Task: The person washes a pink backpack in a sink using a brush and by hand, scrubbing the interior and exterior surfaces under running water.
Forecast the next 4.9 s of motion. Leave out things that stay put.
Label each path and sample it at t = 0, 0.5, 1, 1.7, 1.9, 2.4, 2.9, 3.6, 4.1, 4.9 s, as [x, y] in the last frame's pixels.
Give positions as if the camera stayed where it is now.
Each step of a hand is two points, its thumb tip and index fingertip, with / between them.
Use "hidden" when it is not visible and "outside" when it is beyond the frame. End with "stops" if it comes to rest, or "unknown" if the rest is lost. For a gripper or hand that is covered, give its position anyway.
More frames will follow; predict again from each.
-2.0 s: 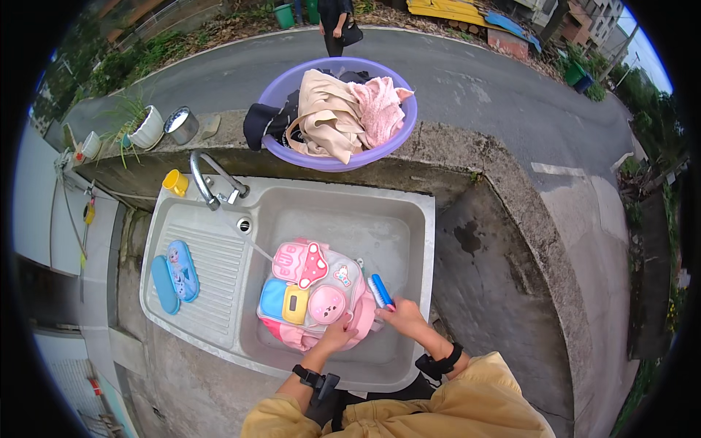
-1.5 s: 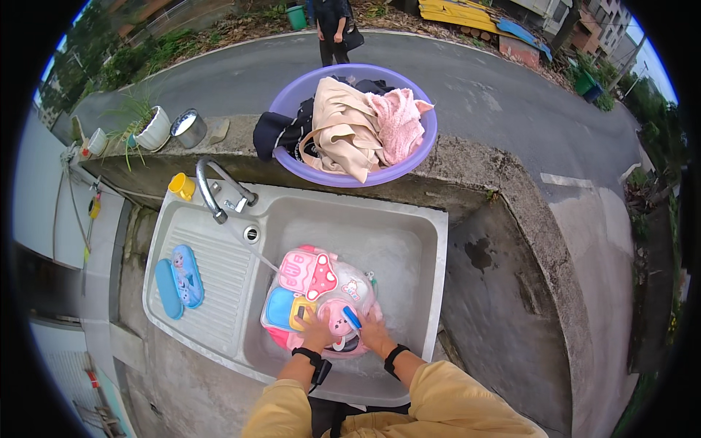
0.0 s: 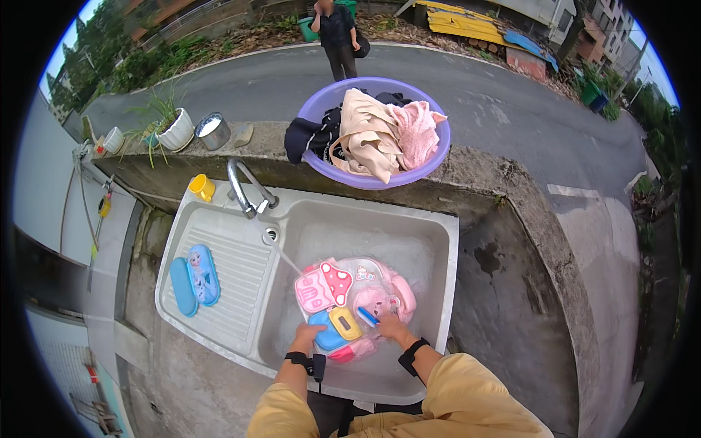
pink backpack: [350, 307] [336, 332] [317, 322] [358, 302] [356, 298] [361, 303] [353, 301] [369, 307] [376, 308] [360, 324]
blue scrub brush: [368, 318] [368, 316] [341, 320] [396, 284] [382, 288] [397, 301] [391, 300] [415, 287] [418, 287] [398, 319]
left hand: [325, 324]/[318, 326] [320, 337]/[318, 330] [336, 329]/[329, 324] [374, 326]/[368, 306] [361, 335]/[347, 294] [381, 337]/[372, 306] [377, 335]/[366, 308] [351, 340]/[353, 327] [372, 353]/[369, 327] [359, 316]/[348, 295]
right hand: [375, 327]/[372, 318] [357, 332]/[357, 330] [333, 337]/[330, 340] [390, 302]/[394, 291] [385, 304]/[395, 283] [393, 318]/[408, 301] [390, 320]/[404, 305] [400, 299]/[403, 296] [403, 294]/[407, 294] [385, 326]/[381, 325]

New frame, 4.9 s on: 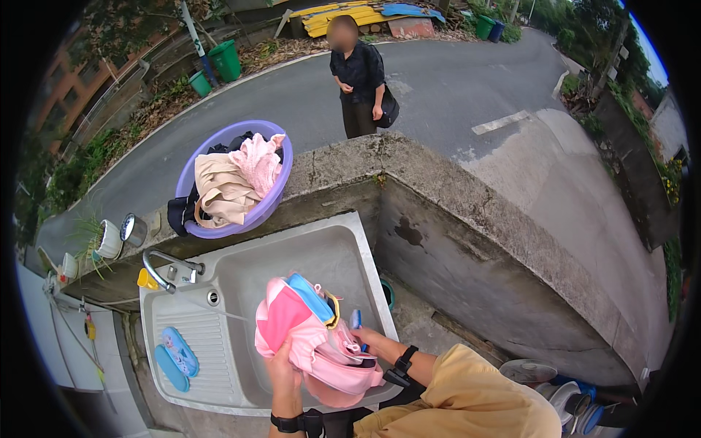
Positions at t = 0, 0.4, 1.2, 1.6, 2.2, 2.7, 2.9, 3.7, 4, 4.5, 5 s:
pink backpack: [312, 342] [305, 336] [306, 328] [298, 333] [307, 337] [315, 340] [312, 339] [300, 341] [300, 344] [315, 342] [321, 336]
blue scrub brush: [357, 322] [354, 300] [327, 308] [332, 324] [341, 321] [320, 323] [321, 317] [343, 316] [320, 326] [312, 327] [336, 309]
left hand: [288, 338]/[275, 323] [271, 348]/[264, 337] [329, 348]/[296, 329] [323, 358]/[299, 332] [337, 349]/[322, 336] [348, 353]/[331, 336] [339, 349]/[325, 334] [313, 348]/[305, 336] [308, 354]/[306, 343] [277, 345]/[291, 341] [280, 344]/[279, 338]
right hand: [347, 333]/[344, 333] [350, 319]/[353, 308] [336, 319]/[335, 307] [333, 336]/[334, 325] [352, 328]/[354, 325] [330, 336]/[325, 326] [326, 335]/[322, 324] [335, 331]/[341, 331] [322, 343]/[326, 345] [317, 345]/[318, 337] [341, 330]/[343, 323]

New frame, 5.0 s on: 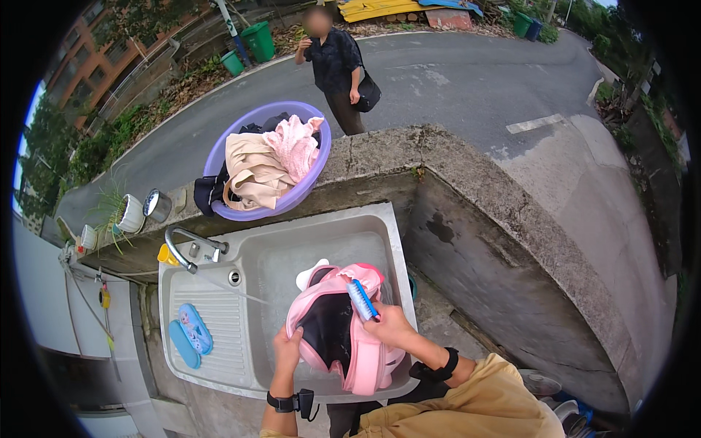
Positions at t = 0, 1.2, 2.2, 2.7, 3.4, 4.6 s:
pink backpack: [343, 326] [349, 322] [323, 326] [325, 325] [321, 330] [335, 312]
blue scrub brush: [363, 301] [345, 307] [352, 313] [369, 305] [366, 283] [353, 300]
left hand: [300, 330]/[299, 324] [316, 329]/[313, 322] [351, 331]/[334, 309] [331, 323]/[325, 311] [259, 331]/[265, 326] [346, 330]/[316, 320]
right hand: [365, 323]/[367, 315] [361, 314]/[355, 298] [350, 325]/[354, 327] [366, 316]/[372, 312] [366, 296]/[371, 294] [361, 318]/[359, 293]

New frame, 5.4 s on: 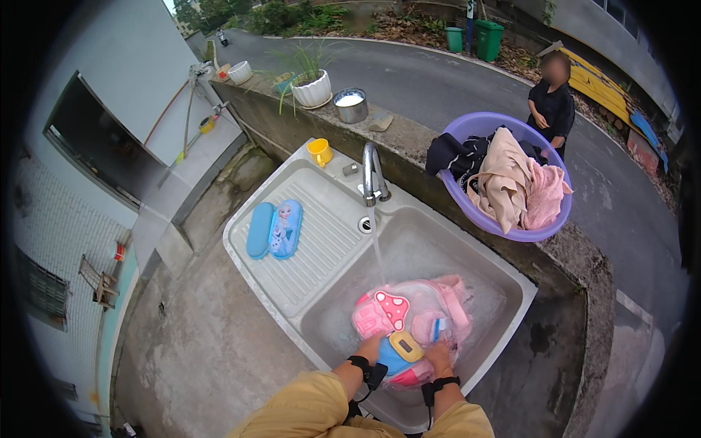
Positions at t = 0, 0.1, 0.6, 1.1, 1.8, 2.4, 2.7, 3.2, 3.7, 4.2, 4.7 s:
pink backpack: [409, 328] [405, 330] [382, 330] [399, 328] [425, 313] [413, 335] [422, 333] [406, 328] [402, 323] [389, 328] [394, 331]
blue scrub brush: [436, 330] [433, 332] [421, 333] [433, 338] [464, 335] [446, 326] [426, 327] [417, 326] [431, 314] [413, 332] [417, 335]
left hand: [388, 340]/[385, 332] [386, 342]/[380, 337] [365, 319]/[375, 323] [404, 322]/[411, 323] [407, 303]/[422, 307] [382, 316]/[378, 313] [420, 329]/[407, 310] [403, 325]/[397, 310] [380, 332]/[394, 301] [374, 337]/[373, 309] [378, 342]/[374, 325]
right hand: [428, 346]/[434, 341] [424, 346]/[428, 343] [412, 346]/[411, 344] [421, 343]/[416, 343] [455, 337]/[449, 334] [429, 337]/[430, 340] [409, 343]/[411, 339] [407, 342]/[404, 333] [427, 333]/[434, 326] [414, 347]/[418, 334] [418, 350]/[420, 341]

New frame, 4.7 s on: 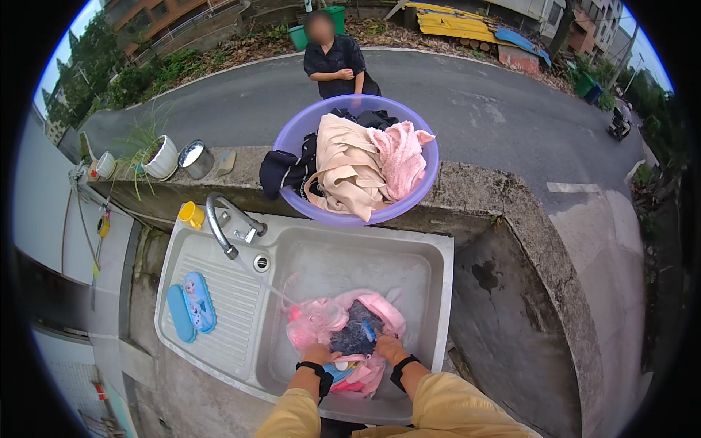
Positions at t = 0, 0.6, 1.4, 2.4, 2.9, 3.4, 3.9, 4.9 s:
blue scrub brush: [369, 331] [397, 317] [417, 295] [392, 323] [401, 338] [421, 316] [390, 311] [338, 380]
left hand: [339, 356]/[327, 343] [334, 351]/[330, 329] [329, 361]/[324, 335] [342, 357]/[343, 354] [344, 349]/[346, 342] [285, 339]/[287, 332] [286, 347]/[281, 342] [345, 322]/[328, 331]
right hand: [378, 343]/[376, 334] [391, 322]/[397, 309] [398, 321]/[399, 310] [384, 335]/[383, 336] [383, 345]/[376, 346] [401, 328]/[401, 325] [375, 330]/[378, 326] [355, 378]/[352, 369]

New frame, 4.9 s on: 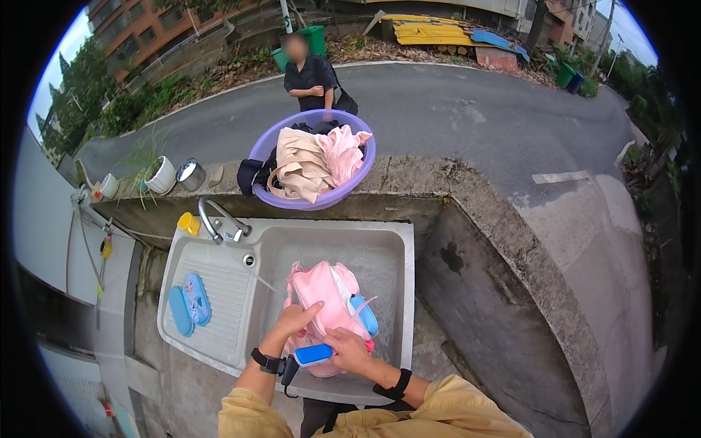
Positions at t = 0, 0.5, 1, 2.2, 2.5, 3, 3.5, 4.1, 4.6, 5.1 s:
pink backpack: [329, 315] [327, 319] [319, 305] [338, 317] [337, 317] [342, 325] [335, 328] [322, 332] [330, 327] [328, 331]
blue scrub brush: [314, 354] [329, 344] hidden [361, 301] [355, 313] [361, 322] [358, 280] [347, 307] [375, 312] [380, 296]
left hand: [320, 301]/[310, 314] [309, 315]/[306, 304] [286, 309]/[283, 291] [324, 330]/[297, 309] [329, 343]/[310, 315] [330, 346]/[313, 324] [324, 354]/[308, 330] [342, 304]/[336, 307] [326, 317]/[326, 321] [283, 323]/[286, 319]
right hand: [331, 352]/[327, 343] [343, 347]/[335, 337] [364, 326]/[355, 329] [371, 312]/[369, 292] [363, 322]/[360, 304] [364, 330]/[367, 324] [365, 288]/[366, 277] [354, 320]/[357, 315] [366, 323]/[376, 323] [369, 316]/[384, 317]

